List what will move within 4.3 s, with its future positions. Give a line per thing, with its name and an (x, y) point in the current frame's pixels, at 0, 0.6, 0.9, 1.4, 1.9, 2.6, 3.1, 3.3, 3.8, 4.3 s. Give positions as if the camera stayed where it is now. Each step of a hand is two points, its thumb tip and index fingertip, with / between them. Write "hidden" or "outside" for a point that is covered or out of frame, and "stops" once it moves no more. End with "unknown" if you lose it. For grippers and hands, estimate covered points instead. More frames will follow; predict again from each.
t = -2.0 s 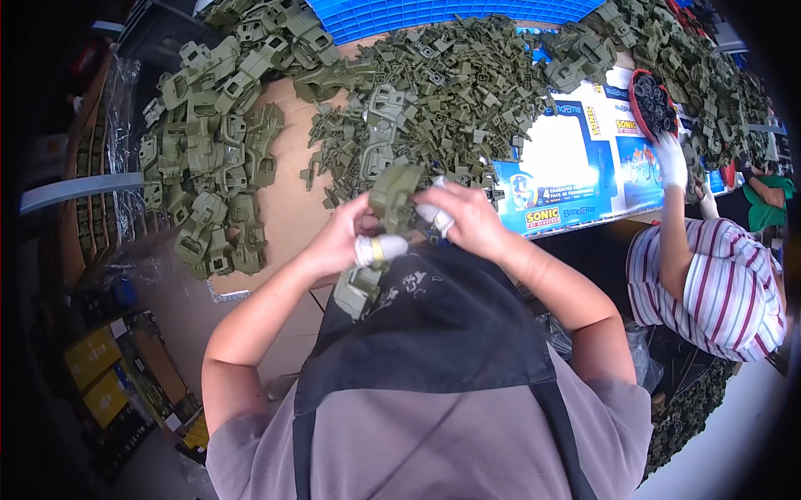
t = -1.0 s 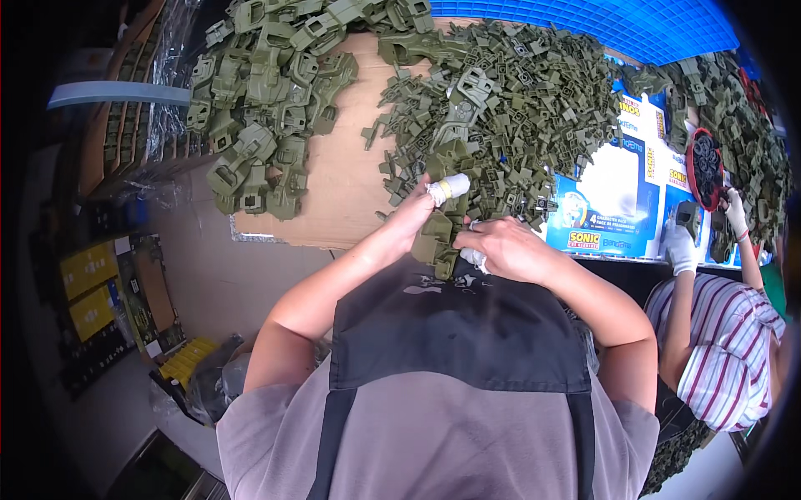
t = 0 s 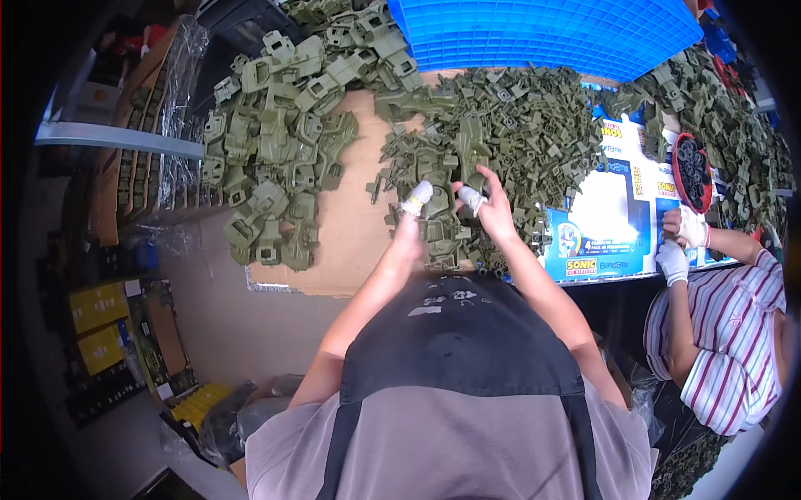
olive green toy truck body half: (438, 212) (416, 210) (421, 216) (469, 280) (463, 276) (456, 283) (431, 262) (441, 266) (427, 276) (444, 248)
olive green toy truck body half: (471, 156) (428, 205) (426, 207) (470, 280) (468, 279) (464, 283) (438, 263) (443, 268) (438, 273) (451, 242)
left hand: (425, 184)/(446, 178) (438, 211)/(410, 183) (415, 211)/(386, 184) (458, 284)/(478, 245) (458, 286)/(467, 252) (455, 294)/(469, 253) (430, 289)/(432, 237) (427, 292)/(427, 248) (432, 288)/(432, 245) (442, 269)/(412, 205)
right hand: (474, 198)/(481, 168) (450, 258)/(453, 203) (465, 247)/(457, 212) (481, 295)/(482, 253) (488, 287)/(477, 258) (478, 285)/(473, 264) (445, 279)/(441, 229) (442, 285)/(424, 237) (455, 279)/(428, 233) (470, 242)/(453, 193)

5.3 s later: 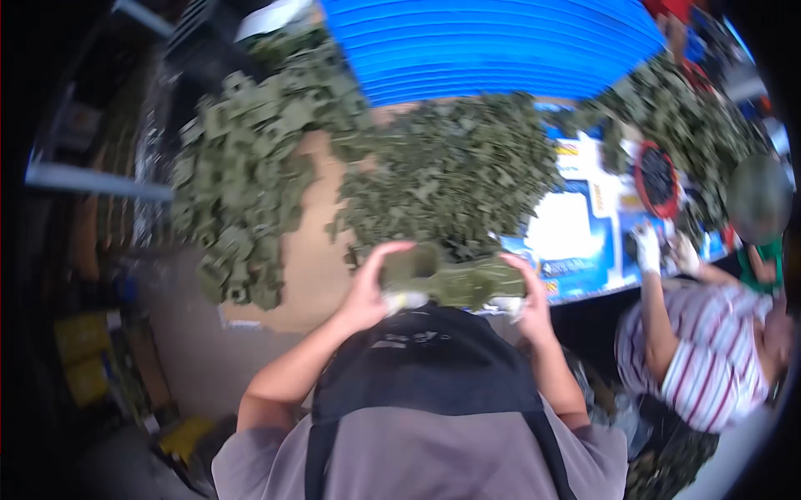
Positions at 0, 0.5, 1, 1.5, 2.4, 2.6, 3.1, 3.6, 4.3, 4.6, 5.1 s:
olive green toy truck body half: (451, 279) (607, 156) (591, 160) stops
olive green toy truck body half: (453, 271) (612, 155) (595, 160) stops
olive green toy truck body half: hidden hidden hidden (329, 155) (366, 261) (320, 268) (358, 270) (380, 283) (387, 293) (362, 264) (396, 291)
olive green toy truck body half: hidden hidden hidden (339, 151) (385, 259) (394, 247) (377, 242) (361, 237) stops
left hand: (420, 305)/(408, 240) (340, 123)/(355, 98) (293, 145)/(285, 108) (296, 187)/(303, 179) (376, 294)/(337, 252) (326, 292)/(304, 263) (345, 262)/(360, 237) (389, 284)/(398, 242) (397, 310)/(399, 260) (355, 249)/(376, 249) (385, 265)/(406, 269)
right hand: (486, 300)/(498, 257) (594, 201)/(615, 190) (549, 242)/(563, 222) (453, 242)/(452, 213) (414, 290)/(412, 235) (411, 281)/(415, 229) (473, 206)/(471, 195) (434, 267)/(421, 250) (437, 278)/(420, 265) (538, 216)/(536, 203) (439, 326)/(431, 312)

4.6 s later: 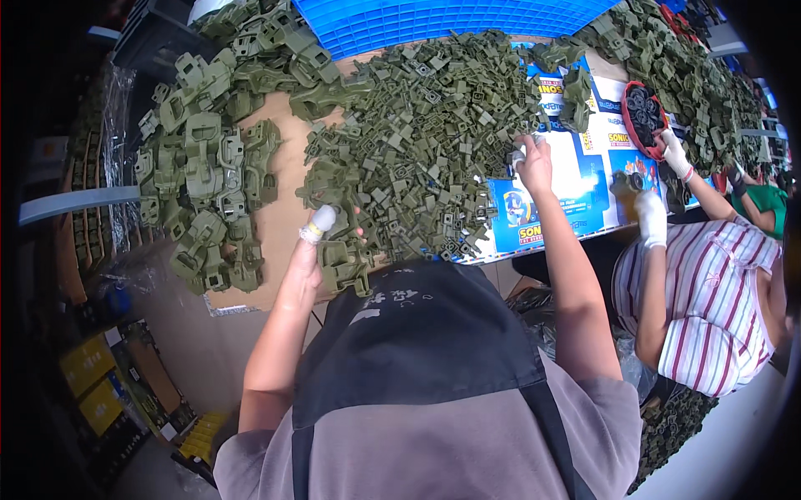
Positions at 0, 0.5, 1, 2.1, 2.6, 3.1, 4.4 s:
olive green toy truck body half: (338, 225) (363, 255) (363, 266) (296, 238) (297, 246) (382, 284) (354, 278)
olive green toy truck body half: (332, 196) (332, 196) (332, 196) (326, 215) (324, 224) (402, 273) (373, 268)
left hand: (327, 209)/(351, 206) (363, 222)/(387, 224) (381, 231)/(383, 216) (319, 228)/(296, 208) (325, 224)/(305, 202) (399, 279)/(407, 226) (381, 282)/(368, 240)
right hand: (525, 158)/(521, 144) (429, 283)/(418, 268) (429, 282)/(407, 278) (362, 248)/(347, 203) (373, 251)/(361, 221) (433, 266)/(407, 235) (394, 282)/(360, 235)

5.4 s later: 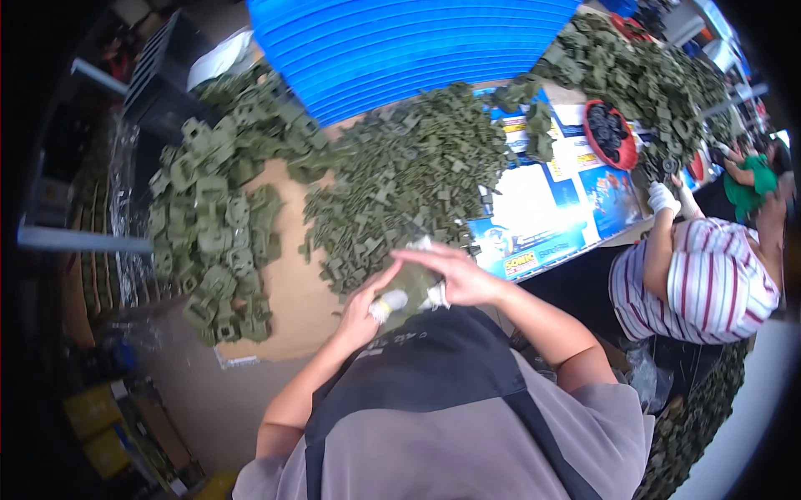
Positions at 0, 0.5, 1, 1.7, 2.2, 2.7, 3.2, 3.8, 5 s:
olive green toy truck body half: (407, 287) (415, 262) (565, 137) (550, 127) stops
olive green toy truck body half: (413, 284) (418, 254) (569, 134) (554, 125) stops
olive green toy truck body half: hidden hidden hidden (215, 298) (347, 266) (296, 277) (360, 278) (371, 281) (358, 293)
olive green toy truck body half: hidden hidden hidden (222, 290) (363, 261) (381, 228) (363, 236) (343, 245) (343, 245)
left hand: (402, 302)/(397, 259) (385, 302)/(359, 247) (240, 317)/(206, 327) (205, 321)/(195, 308) (361, 301)/(326, 259) (318, 298)/(275, 273) (343, 256)/(362, 249) (389, 274)/(384, 239) (337, 264)/(365, 265)
right hand: (423, 297)/(397, 253) (447, 283)/(444, 238) (572, 144)/(561, 144) (498, 190)/(489, 178) (379, 305)/(369, 251) (391, 267)/(390, 224) (476, 206)/(480, 191) (417, 251)/(404, 241) (501, 231)/(492, 220)

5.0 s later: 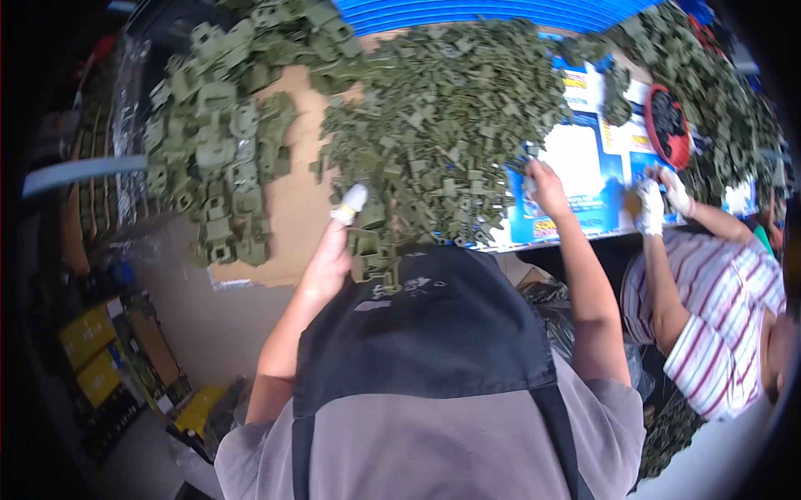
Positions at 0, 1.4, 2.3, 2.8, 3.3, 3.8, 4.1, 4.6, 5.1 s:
olive green toy truck body half: (370, 227) (355, 257) (322, 209) (360, 213) (399, 263) (367, 255) (347, 261) (361, 257) (384, 277)
olive green toy truck body half: (361, 170) (361, 170) (355, 190) (380, 197) (417, 256) (386, 242) (368, 252) (380, 246) (403, 263)
left hand: (351, 192)/(384, 196) (380, 221)/(384, 209) (363, 193)/(334, 170) (364, 207)/(299, 161) (411, 264)/(422, 214) (365, 262)/(356, 196) (387, 267)/(374, 213) (394, 255)/(368, 192) (406, 260)/(400, 196)
right hand: (536, 186)/(531, 172) (424, 283)/(406, 280) (391, 241)/(379, 188) (423, 221)/(426, 169) (444, 252)/(426, 227) (452, 250)/(447, 222) (391, 257)/(373, 213) (411, 234)/(382, 182) (440, 247)/(403, 185)

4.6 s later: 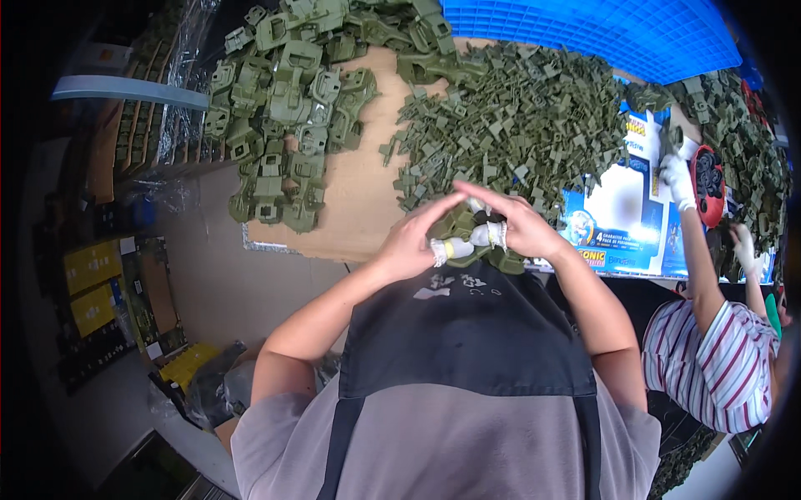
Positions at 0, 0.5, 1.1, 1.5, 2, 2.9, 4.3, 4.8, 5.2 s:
olive green toy truck body half: (466, 235) (508, 251) (535, 224) (667, 169) (666, 128) stops
olive green toy truck body half: (472, 232) (511, 244) (536, 217) (671, 167) (670, 130) stops
olive green toy truck body half: hidden hidden hidden hidden hidden (424, 202) (448, 214) (452, 227) (426, 208)
olive green toy truck body half: hidden hidden hidden hidden hidden (445, 194) hidden (519, 177) (519, 177)
left hand: (456, 251)/(446, 184) (473, 256)/(481, 194) (469, 245)/(452, 159) (317, 180)/(276, 163) (224, 142)/(187, 146) (330, 170)/(367, 141) (459, 216)/(469, 184) (466, 247)/(479, 196) (415, 170)/(444, 180)
right hand: (479, 233)/(465, 178) (507, 251)/(495, 184) (536, 254)/(543, 209) (654, 180)/(668, 167) (625, 176)/(631, 144) (466, 238)/(463, 176) (506, 206)/(498, 189) (499, 218)/(492, 204) (592, 180)/(591, 169)

